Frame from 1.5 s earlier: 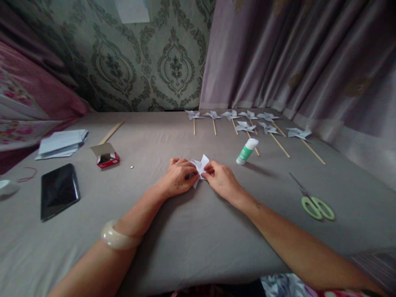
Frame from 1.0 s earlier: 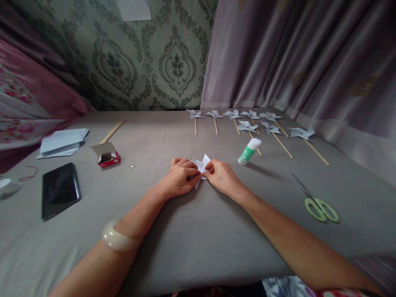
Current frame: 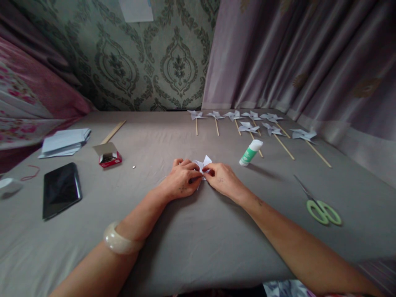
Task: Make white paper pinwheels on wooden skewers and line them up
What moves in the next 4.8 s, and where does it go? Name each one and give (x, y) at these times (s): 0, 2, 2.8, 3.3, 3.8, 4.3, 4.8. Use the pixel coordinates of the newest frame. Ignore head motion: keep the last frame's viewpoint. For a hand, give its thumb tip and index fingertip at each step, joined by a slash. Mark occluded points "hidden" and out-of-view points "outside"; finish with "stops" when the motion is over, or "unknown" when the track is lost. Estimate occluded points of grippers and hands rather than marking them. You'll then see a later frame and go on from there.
white paper pinwheel: (204, 168) (214, 185) (214, 185) (214, 185) (214, 185) (214, 185) (210, 178)
green and white glue stick: (250, 153) (250, 153) (220, 151) (154, 139) (123, 142) stops
left hand: (200, 179)/(203, 180) (183, 155)/(183, 161) (235, 165)/(227, 158) (164, 147)/(161, 144) (132, 147)/(128, 146) (134, 148)/(126, 149) (161, 155)/(157, 154)
right hand: (206, 173)/(201, 171) (244, 158)/(240, 147) (221, 165)/(221, 154) (217, 162)/(223, 150) (223, 157)/(226, 151) (223, 160)/(223, 153) (212, 173)/(204, 171)

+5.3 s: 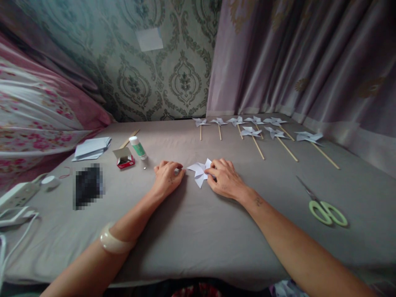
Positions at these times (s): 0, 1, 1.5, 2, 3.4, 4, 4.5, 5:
left hand: (184, 170)/(183, 170) (167, 161)/(168, 161) (159, 157)/(160, 159) (133, 158)/(133, 160) (171, 160)/(170, 164) (188, 168)/(187, 172) (195, 174)/(196, 178) (191, 169)/(192, 172)
right hand: (209, 175)/(205, 175) (209, 168)/(204, 173) (209, 162)/(207, 162) (227, 151)/(230, 155) (221, 152)/(224, 157) (200, 167)/(200, 168) (195, 176)/(193, 178) (203, 167)/(204, 170)

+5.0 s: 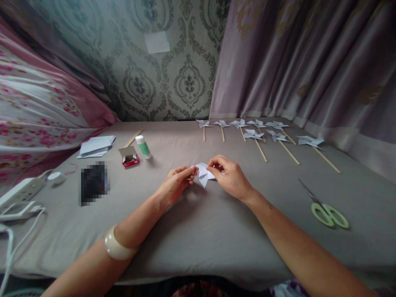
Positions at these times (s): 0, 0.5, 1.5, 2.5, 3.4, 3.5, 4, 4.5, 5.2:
white paper pinwheel: (204, 174) (210, 171) (209, 161) (209, 155) stops
left hand: (197, 168)/(197, 172) (202, 167)/(204, 165) (205, 156)/(201, 156) (211, 161)/(211, 157) (212, 160)/(212, 160) stops
right hand: (209, 167)/(210, 170) (222, 155)/(221, 155) (214, 164)/(212, 165) (214, 160)/(213, 162) stops

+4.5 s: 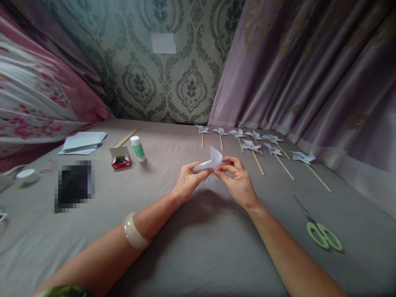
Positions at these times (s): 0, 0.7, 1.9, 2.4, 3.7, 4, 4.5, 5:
white paper pinwheel: (212, 163) (213, 164) (213, 168) (214, 171) (212, 177) (211, 178) (211, 179) (212, 172)
right hand: (215, 170)/(214, 172) (215, 170)/(215, 172) (214, 173)/(216, 164) (215, 173)/(214, 172) (212, 177)/(212, 175) (211, 177)/(211, 176) (210, 178)/(210, 176) (216, 171)/(212, 172)

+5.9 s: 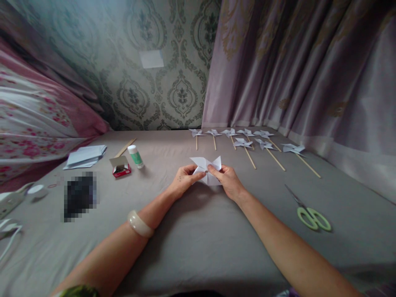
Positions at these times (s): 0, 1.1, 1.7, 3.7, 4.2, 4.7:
left hand: (208, 174)/(207, 171) (202, 172)/(203, 171) (205, 173)/(205, 174) (197, 158)/(200, 170) (115, 123)/(121, 130) (120, 153)/(121, 153)
right hand: (206, 167)/(206, 169) (207, 171)/(206, 171) (206, 168)/(207, 170) (206, 171)/(206, 168) (205, 173)/(205, 174) (200, 174)/(202, 177)

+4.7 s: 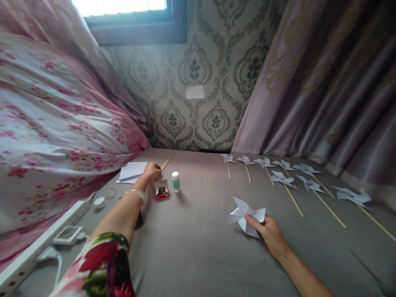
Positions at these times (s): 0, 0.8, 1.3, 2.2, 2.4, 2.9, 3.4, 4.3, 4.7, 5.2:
white paper pinwheel: (246, 216) (248, 214) (249, 215) (305, 156) (301, 157) (299, 159) (282, 164) (287, 182) (286, 180) (284, 180)
wooden skewer: (164, 166) (164, 164) (186, 172) (261, 197) (261, 201) (255, 201) (251, 197) (271, 183) stops
right hand: (245, 216)/(244, 216) (248, 213)/(245, 215) (250, 213)/(246, 213) (297, 160)/(303, 165) (293, 161)/(299, 166) (292, 161)/(295, 162) (276, 166)/(277, 169) (282, 173)/(282, 180) (286, 174)/(282, 179) (287, 174)/(280, 178)

